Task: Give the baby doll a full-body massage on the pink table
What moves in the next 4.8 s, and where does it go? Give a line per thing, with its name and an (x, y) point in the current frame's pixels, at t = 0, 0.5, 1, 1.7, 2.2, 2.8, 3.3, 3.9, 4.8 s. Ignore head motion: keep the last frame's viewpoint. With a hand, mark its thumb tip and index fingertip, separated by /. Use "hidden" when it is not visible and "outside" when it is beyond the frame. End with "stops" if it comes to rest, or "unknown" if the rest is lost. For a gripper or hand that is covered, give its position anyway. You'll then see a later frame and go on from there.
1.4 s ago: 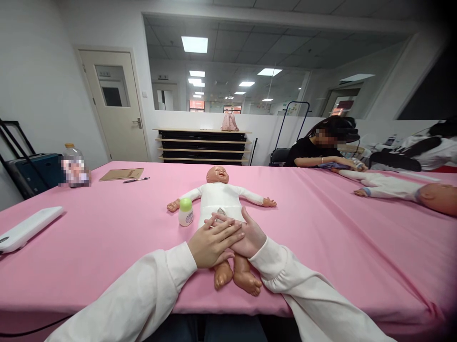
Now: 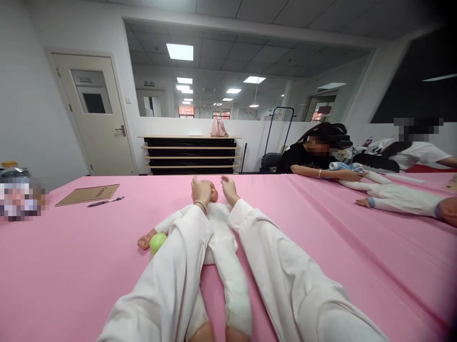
right hand: (223, 180)/(221, 174) (209, 184)/(208, 180) stops

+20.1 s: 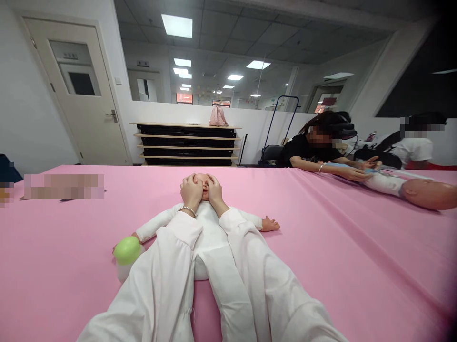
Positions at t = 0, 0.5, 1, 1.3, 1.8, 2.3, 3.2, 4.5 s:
right hand: (209, 179)/(206, 173) (211, 180)/(206, 174) (211, 179)/(206, 174) (206, 179)/(205, 173) (213, 180)/(210, 174) (205, 196)/(209, 186) (211, 192)/(211, 189) (206, 194)/(210, 188)

